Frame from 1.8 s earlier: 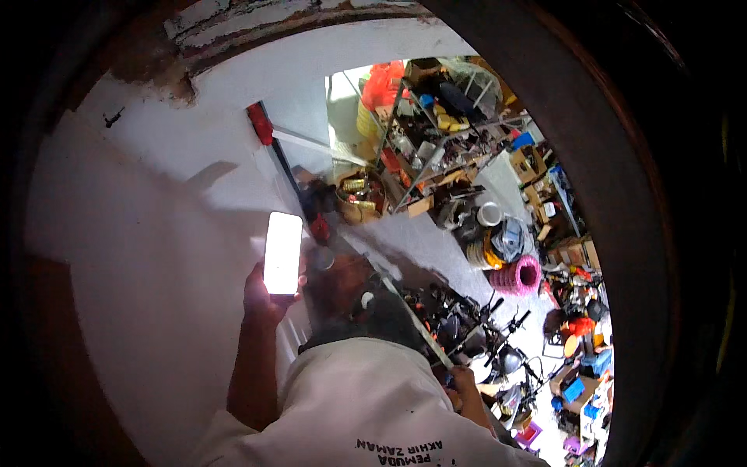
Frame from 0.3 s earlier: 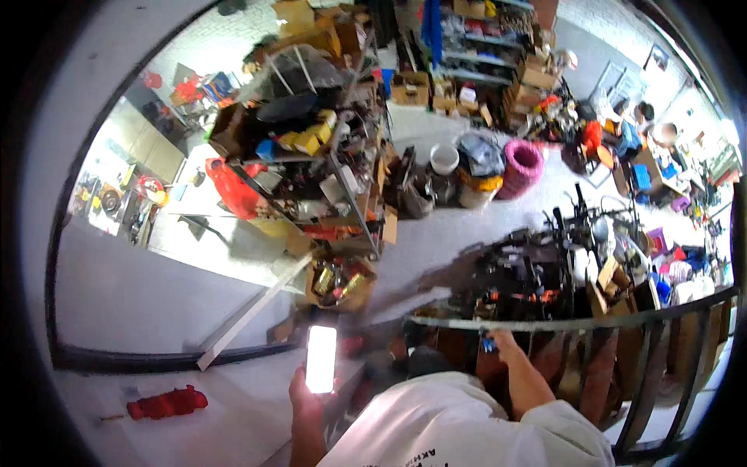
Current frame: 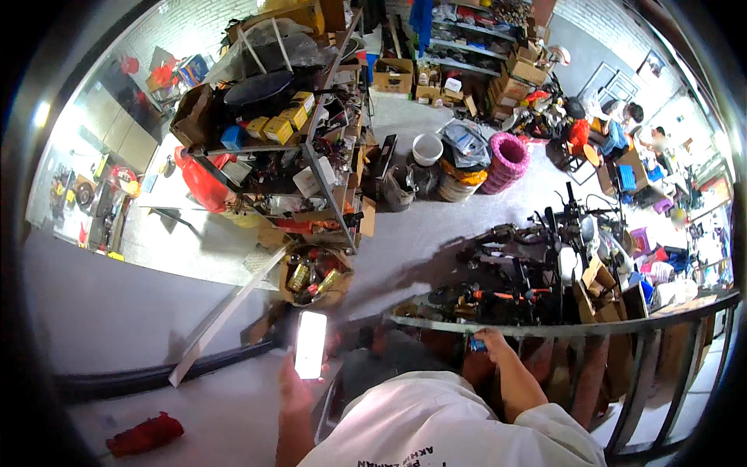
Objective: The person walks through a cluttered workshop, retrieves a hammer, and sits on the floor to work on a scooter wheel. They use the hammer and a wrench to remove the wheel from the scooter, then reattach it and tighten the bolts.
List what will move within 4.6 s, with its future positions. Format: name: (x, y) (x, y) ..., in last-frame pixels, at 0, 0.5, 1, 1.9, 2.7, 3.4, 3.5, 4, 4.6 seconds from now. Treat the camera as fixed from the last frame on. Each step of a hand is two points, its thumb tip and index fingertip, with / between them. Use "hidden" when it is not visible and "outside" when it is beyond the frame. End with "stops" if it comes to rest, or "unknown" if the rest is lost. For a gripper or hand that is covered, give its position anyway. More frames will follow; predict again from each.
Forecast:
smartphone: (310, 344) (307, 321) (313, 289) (433, 146) (412, 144) (412, 157) (414, 159) (421, 155) (433, 144)
small blue cardboard boxes: (476, 343) (464, 350) (519, 283) hidden hidden hidden hidden hidden hidden
left hand: (288, 349)/(311, 346) (291, 326)/(308, 321) (297, 291)/(311, 291) (420, 145)/(425, 152) (403, 146)/(412, 147) (404, 157)/(408, 159) (404, 160)/(410, 163) (427, 152)/(436, 158) (431, 139)/(438, 146)
right hand: (474, 336)/(475, 334) (468, 341)/(464, 341) (528, 272)/(524, 268) (485, 177)/(484, 172) (434, 144)/(435, 147) (448, 157)/(452, 162) (461, 174)/(466, 178) (476, 208)/(481, 220) (477, 202)/(481, 213)

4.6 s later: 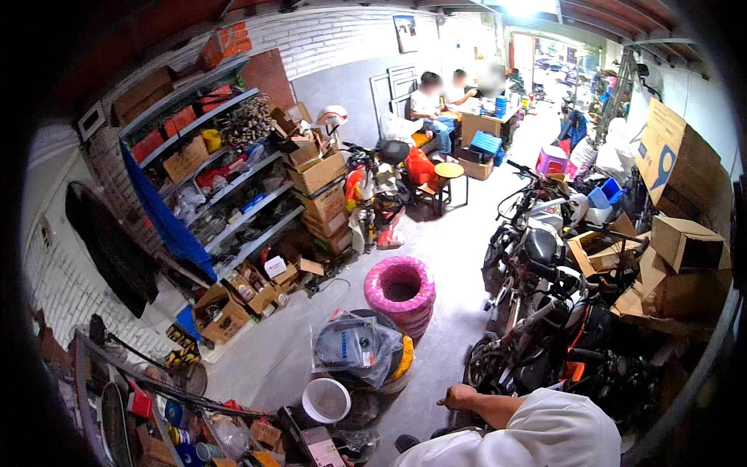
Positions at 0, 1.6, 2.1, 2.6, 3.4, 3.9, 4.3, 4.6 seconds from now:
smartphone: (323, 448) (459, 209) (467, 155) (461, 136) (511, 112) (522, 99) (523, 91) (526, 88)
small blue cardboard boxes: hidden (508, 267) (504, 180) (500, 151) (530, 134) (533, 110) (538, 102) (544, 102)
left hand: (315, 447)/(332, 442) (448, 206)/(457, 218) (460, 155)/(466, 163) (453, 134)/(459, 141) (505, 112)/(509, 117) (517, 100)/(522, 103) (518, 93)/(524, 94) (521, 89)/(527, 91)
right hand: (438, 404)/(454, 404) (516, 264)/(513, 262) (511, 177)/(511, 178) (504, 148)/(502, 149) (533, 133)/(531, 133) (533, 108)/(532, 109) (536, 100)/(535, 102) (543, 101)/(542, 102)

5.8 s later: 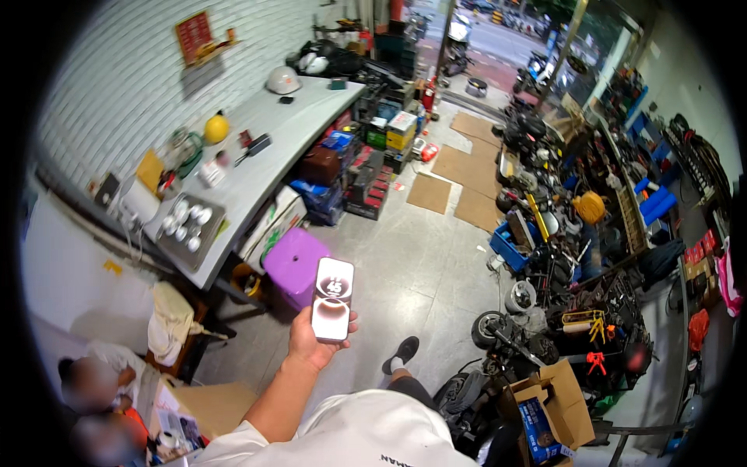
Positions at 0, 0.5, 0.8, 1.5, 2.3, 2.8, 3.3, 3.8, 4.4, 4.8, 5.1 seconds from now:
smartphone: (333, 300) (379, 181) (380, 133) (337, 104) (322, 104) hidden hidden hidden hidden hidden hidden
small blue cardboard boxes: (475, 373) (509, 266) hidden hidden (502, 136) (484, 65) (490, 59) (490, 47) stops
left hand: (315, 304)/(343, 302) (368, 190)/(387, 189) (369, 142)/(383, 140) (330, 110)/(336, 107) (344, 120)/(348, 124) (478, 64)/(486, 66) (487, 59)/(491, 61) (489, 46)/(490, 50) (497, 43)/(496, 44) (492, 44)/(494, 47) (488, 46)/(489, 48)
right hand: (447, 443)/(446, 446) (511, 259)/(508, 263) (499, 291)/(499, 296) (507, 135)/(506, 142) (502, 133)/(501, 135) (482, 60)/(482, 63) (492, 57)/(492, 56) (492, 47)/(494, 48) (499, 49)/(497, 50) (496, 44)/(498, 44) (496, 44)/(497, 44)

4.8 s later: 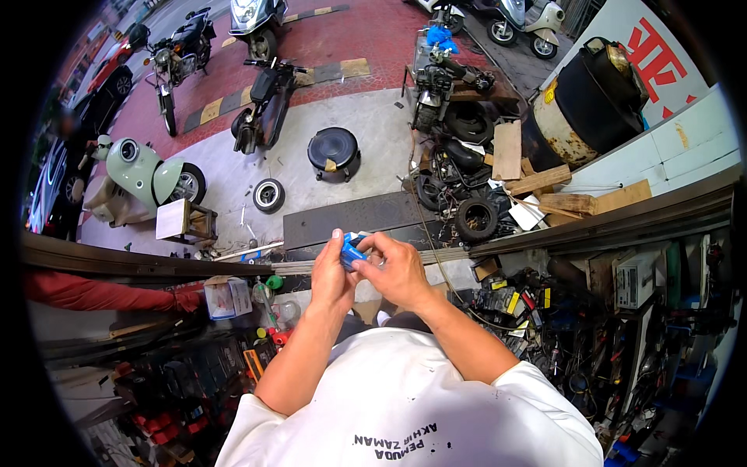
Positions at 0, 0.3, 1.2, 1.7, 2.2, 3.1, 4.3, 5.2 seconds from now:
small blue cardboard boxes: (353, 250) (342, 249) (355, 243) (395, 235) (314, 243) hidden hidden outside
small metal bearing: hidden hidden hidden hidden (400, 227) (382, 105) outside outside
clear plastic wrapper: hidden hidden hidden hidden (400, 227) (382, 105) outside outside
left hand: (335, 232)/(353, 239) (319, 233)/(331, 234) (354, 225)/(353, 229) (407, 259)/(409, 230) (309, 227)/(316, 222) (273, 150)/(269, 161) outside outside
right hand: (359, 263)/(366, 249) (357, 263)/(365, 250) (370, 247)/(379, 242) (401, 218)/(381, 229) (394, 201)/(378, 207) (372, 94)/(370, 104) outside outside

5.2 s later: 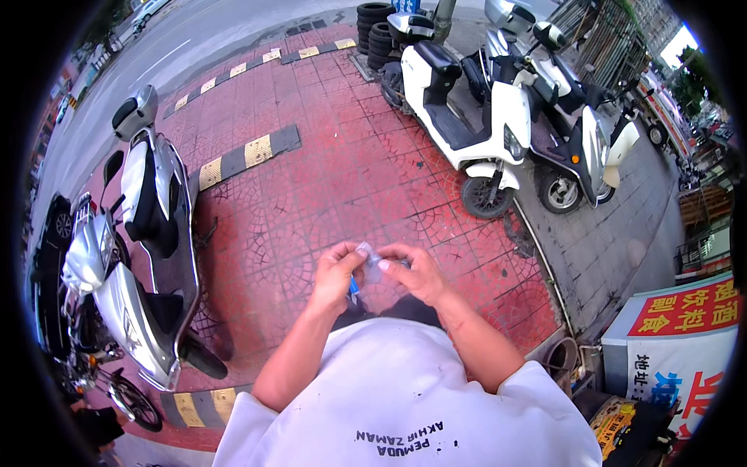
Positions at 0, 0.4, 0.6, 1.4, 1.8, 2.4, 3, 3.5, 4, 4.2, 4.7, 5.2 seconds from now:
small blue cardboard boxes: (354, 287) (331, 199) (336, 161) (342, 47) (346, 35) (350, 23) (349, 14) (356, 13) (402, 20) (422, 41) (435, 44) (435, 44)
small metal bearing: (370, 259) (352, 160) (354, 126) (357, 37) (357, 23) (358, 10) (359, 3) (400, 15) (413, 25) (403, 24) (412, 11) (411, 1)
clear plastic wrapper: (368, 258) (351, 158) (353, 125) (356, 37) (363, 22) (356, 10) (356, 3) (357, 10) hidden hidden hidden hidden
left hand: (363, 250)/(365, 252) (348, 161)/(347, 164) (351, 129)/(347, 133) (353, 35)/(352, 37) (360, 11)/(361, 12) (356, 9)/(357, 11) (356, 3)/(357, 4) (361, 5)/(363, 7) (406, 14)/(408, 15) (427, 32)/(427, 36) (436, 19)/(435, 22) (417, 1)/(417, 2)
right hand: (385, 264)/(380, 257) (361, 168)/(362, 172) (359, 129)/(361, 134) (359, 38)/(358, 42) (354, 37)/(354, 40) (361, 11)/(362, 12) (362, 0)/(361, 2) (402, 15)/(399, 16) (417, 25)/(415, 26) (406, 23)/(403, 24) (413, 10)/(412, 12) outside

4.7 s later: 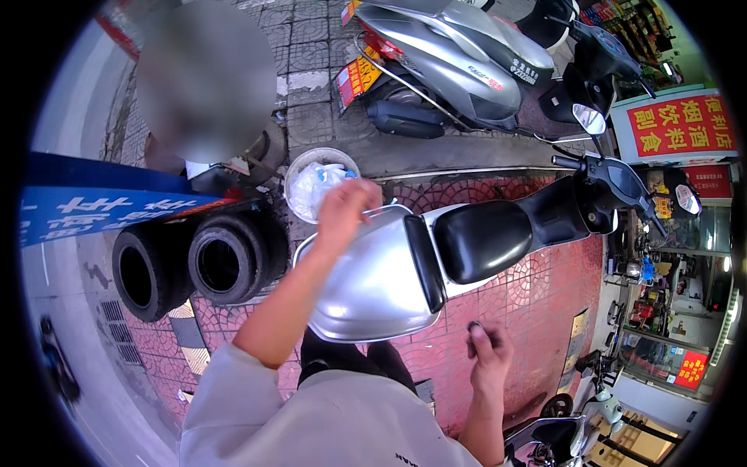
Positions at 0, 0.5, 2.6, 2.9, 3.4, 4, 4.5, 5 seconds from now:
small metal bearing: (474, 328) (368, 322) hidden (384, 302) hidden hidden hidden hidden
small metal bearing: hidden (417, 312) (461, 364) (391, 286) (403, 303) (418, 299) hidden hidden
clear plastic wrapper: hidden (417, 310) (457, 372) (405, 323) (400, 304) (370, 275) hidden hidden
left hand: (365, 190)/(373, 195) (372, 297)/(389, 301) (466, 385)/(459, 388) (381, 281)/(394, 291) (392, 299)/(398, 315) (370, 271)/(370, 289) (299, 174)/(294, 187) (330, 127)/(336, 132)
right hand: (474, 328)/(473, 327) (413, 318)/(404, 293) (405, 334)/(403, 331) (410, 323)/(410, 321) (399, 313)/(408, 293) (424, 297)/(413, 299) (464, 384)/(460, 391) (441, 427)/(436, 431)

